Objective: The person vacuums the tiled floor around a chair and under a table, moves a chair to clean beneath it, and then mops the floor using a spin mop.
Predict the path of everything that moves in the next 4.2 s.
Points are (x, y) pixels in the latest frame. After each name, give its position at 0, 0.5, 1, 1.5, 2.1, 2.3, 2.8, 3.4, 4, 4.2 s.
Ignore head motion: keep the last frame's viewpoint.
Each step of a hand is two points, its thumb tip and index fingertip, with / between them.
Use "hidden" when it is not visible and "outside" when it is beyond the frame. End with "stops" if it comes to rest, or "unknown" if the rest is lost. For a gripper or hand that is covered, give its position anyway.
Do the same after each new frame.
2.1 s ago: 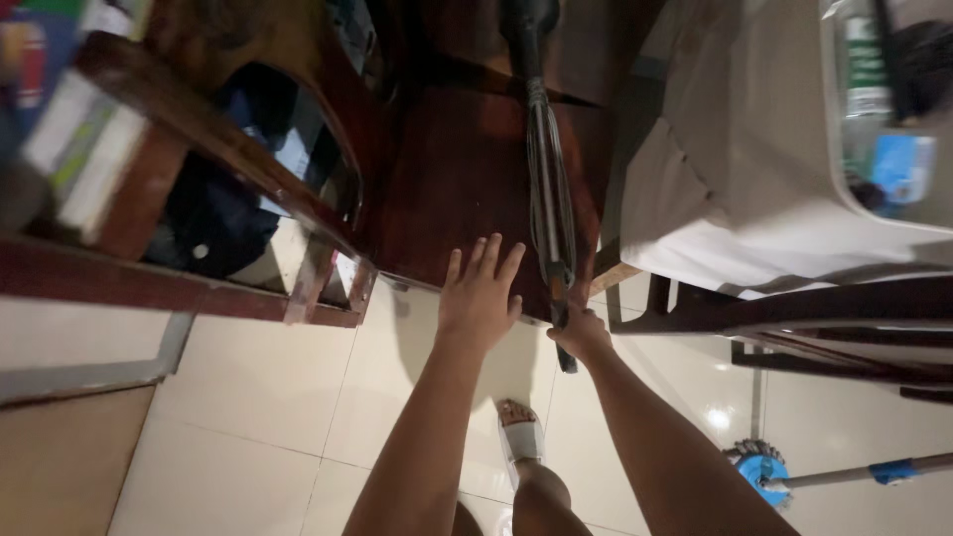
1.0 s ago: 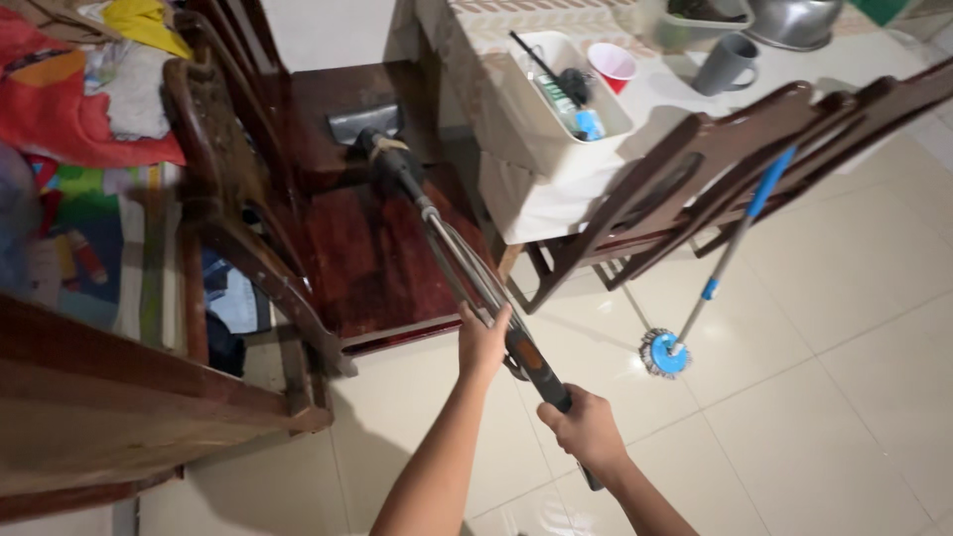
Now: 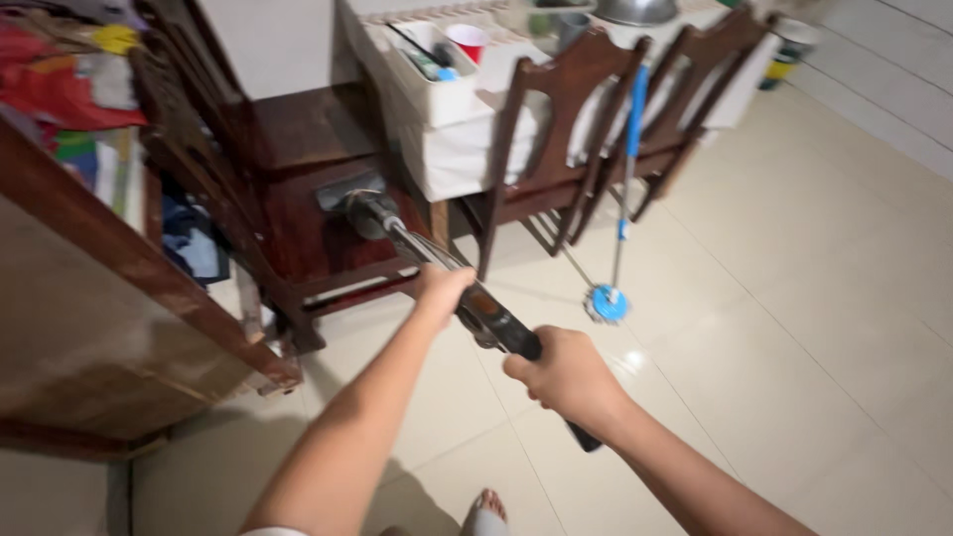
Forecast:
black stick vacuum cleaner: (415, 249) (436, 302) (458, 371) (388, 413) (234, 472) (195, 467) outside outside outside outside
left hand: (470, 276)/(462, 279) (482, 345)/(470, 353) (498, 408)/(490, 412) (421, 441)/(414, 442) (265, 454)/(254, 456) (215, 435)/(221, 445) outside outside outside outside
right hand: (511, 359)/(530, 371) (476, 501)/(495, 514) outside outside outside outside outside outside outside outside

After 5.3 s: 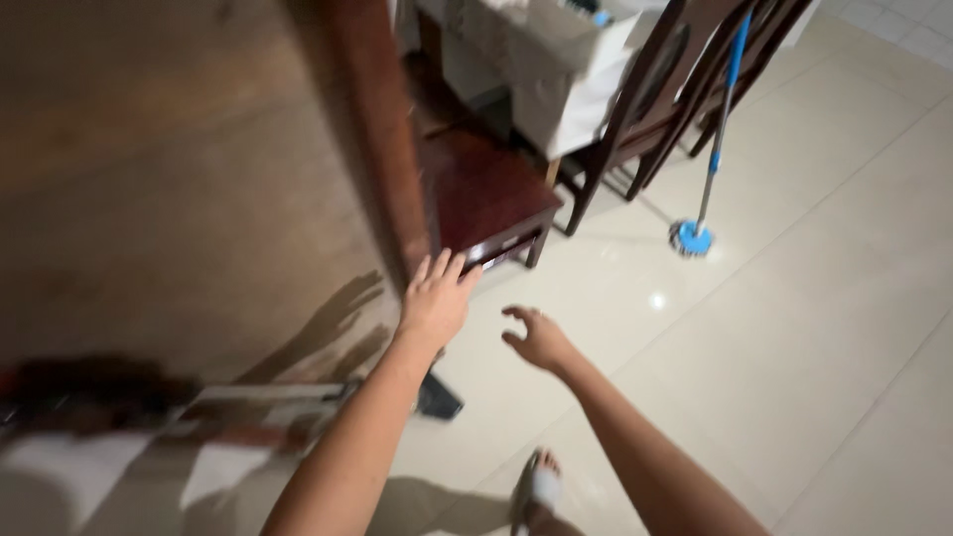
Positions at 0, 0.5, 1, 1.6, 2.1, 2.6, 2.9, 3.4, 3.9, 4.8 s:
dark red wooden chair: (476, 194) (476, 194) (468, 184) (465, 197) (489, 212) (521, 226) (547, 243) (570, 297) (571, 334) (535, 448)
left hand: (459, 289)/(475, 266) (475, 213)/(474, 170) (443, 168)/(408, 130) (451, 172)/(422, 148) (496, 202)/(472, 186) (497, 261)/(509, 208) (536, 256)/(552, 232) (547, 315)/(566, 289) (544, 350)/(560, 328) (416, 491)/(438, 468)
right hand: (505, 342)/(506, 315) (490, 251)/(490, 218) (398, 185)/(404, 162) (407, 230)/(407, 200) (454, 252)/(458, 218) (542, 313)/(536, 261) (583, 341)/(583, 287) (591, 413)/(598, 353) (603, 452)/(600, 391) outside

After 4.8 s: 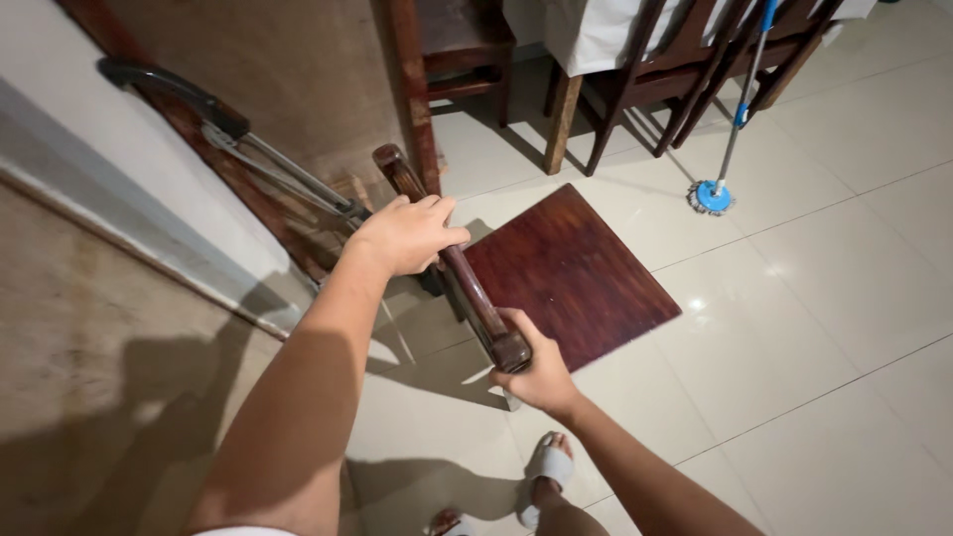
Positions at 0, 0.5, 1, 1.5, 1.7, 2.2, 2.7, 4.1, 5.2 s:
dark red wooden chair: (543, 283) (487, 308) (438, 365) (415, 380) (427, 391) (422, 385) (422, 377) (379, 343) (379, 343)
left hand: (435, 262)/(456, 246) (337, 314)/(366, 296) (248, 355)/(289, 345) (205, 389)/(245, 373) (254, 368)/(265, 340) (236, 380)/(244, 355) (208, 321)/(225, 310) (565, 222)/(561, 189) outside
right hand: (494, 377)/(497, 314) (408, 434)/(408, 368) (307, 513)/(318, 441) (271, 502)/(291, 419) (249, 491)/(288, 385) (266, 523)/(251, 486) (223, 459)/(216, 420) (619, 263)/(612, 235) (723, 9)/(712, 21)

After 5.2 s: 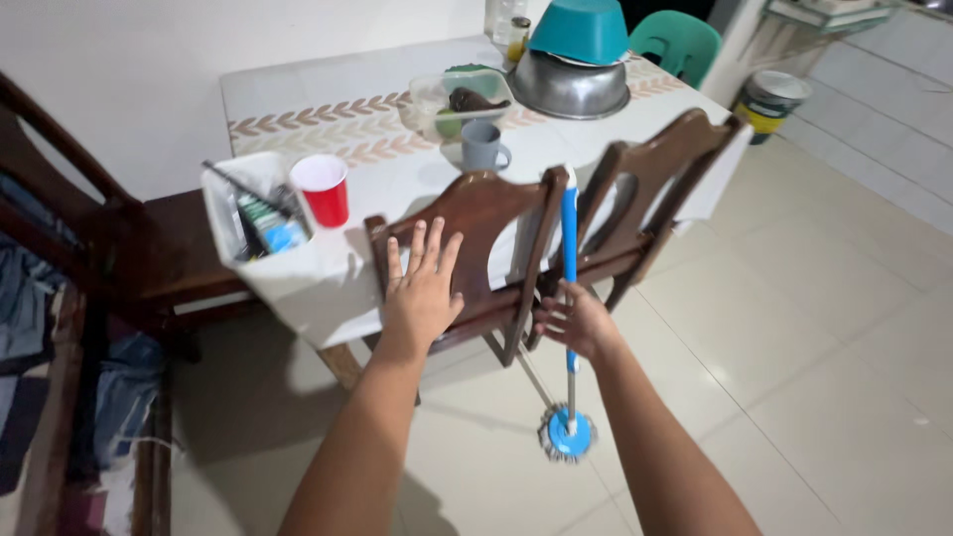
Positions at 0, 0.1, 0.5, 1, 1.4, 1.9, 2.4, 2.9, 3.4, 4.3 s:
blue spin mop: (572, 339) (563, 331) (556, 313) (561, 334) (531, 459) outside outside (275, 372) (239, 500) (223, 377)
left hand: (458, 300)/(458, 234) (459, 276)/(458, 205) (399, 249)/(447, 211) (398, 253)/(441, 214) (427, 336)/(476, 296) outside/(324, 474) outside/(253, 499) (138, 531)/(167, 452) outside/(125, 502) (144, 480)/(164, 439)
right hand: (564, 280)/(558, 284) (564, 255)/(556, 262) (562, 190)/(545, 213) (571, 211)/(557, 223) (510, 439)/(511, 445) outside/(440, 531) outside (305, 429)/(317, 407) outside (256, 472)/(257, 421)

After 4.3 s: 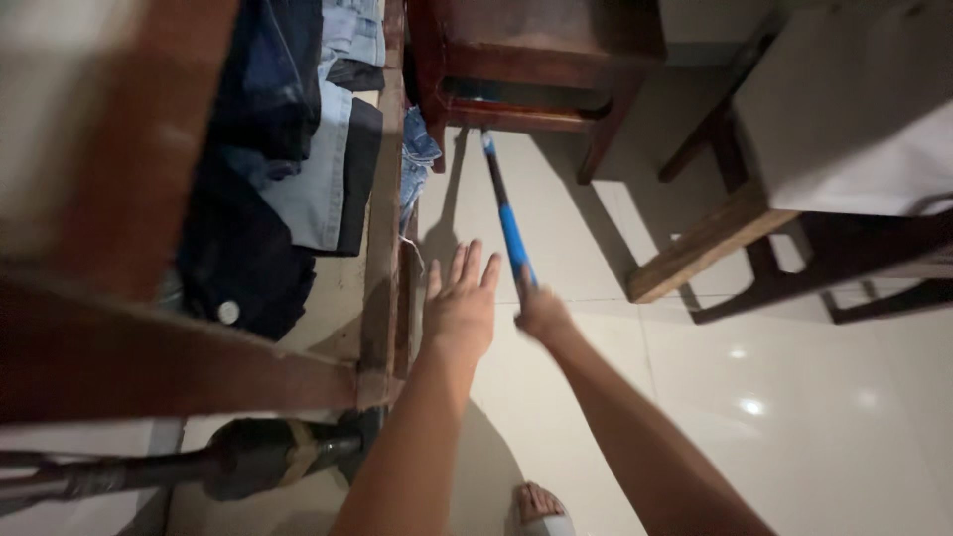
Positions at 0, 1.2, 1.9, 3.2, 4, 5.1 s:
blue spin mop: (499, 194) (502, 369) (710, 402) (610, 285) (745, 445) outside
left hand: (476, 296)/(494, 253) (523, 486)/(532, 422) (707, 493)/(730, 452) (571, 373)/(586, 325) outside/(699, 467) outside
right hand: (522, 316)/(530, 260) outside/(538, 463) outside/(764, 506) (643, 413)/(637, 346) outside outside

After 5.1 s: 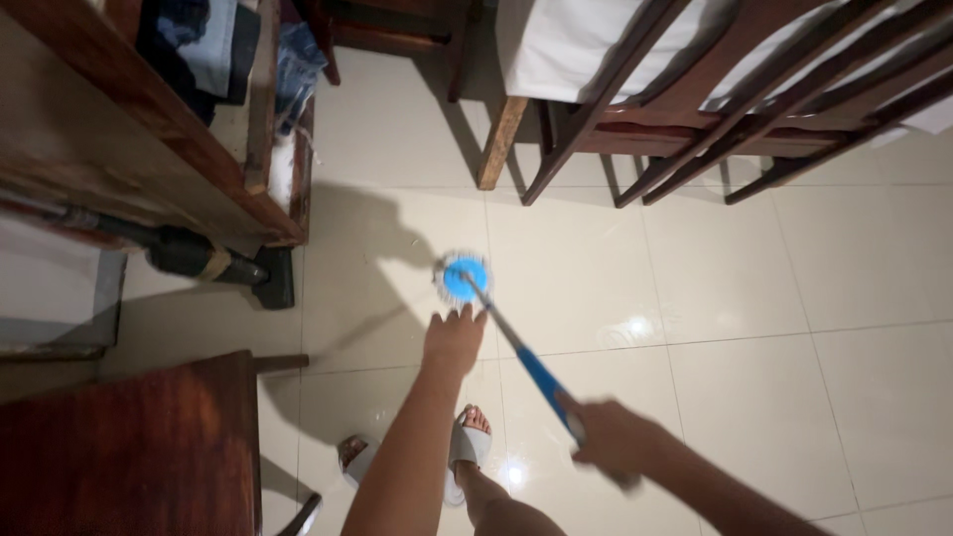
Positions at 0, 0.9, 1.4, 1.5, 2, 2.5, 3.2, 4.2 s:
blue spin mop: (508, 332) (496, 338) (340, 205) (319, 191) (320, 299) (289, 223) (383, 361) (443, 198)
left hand: (467, 336)/(480, 312) (431, 339)/(439, 315) (305, 339)/(314, 309) (277, 333)/(287, 300) (282, 347)/(298, 312) (261, 348)/(275, 309) (446, 424)/(430, 402) (377, 362)/(397, 308)
right hand: (570, 459)/(560, 391) (585, 468)/(564, 402) (375, 298)/(371, 248) (364, 274)/(356, 220) (386, 449)/(388, 378) (321, 328)/(330, 278) (452, 501)/(437, 437) (460, 292)/(470, 254)

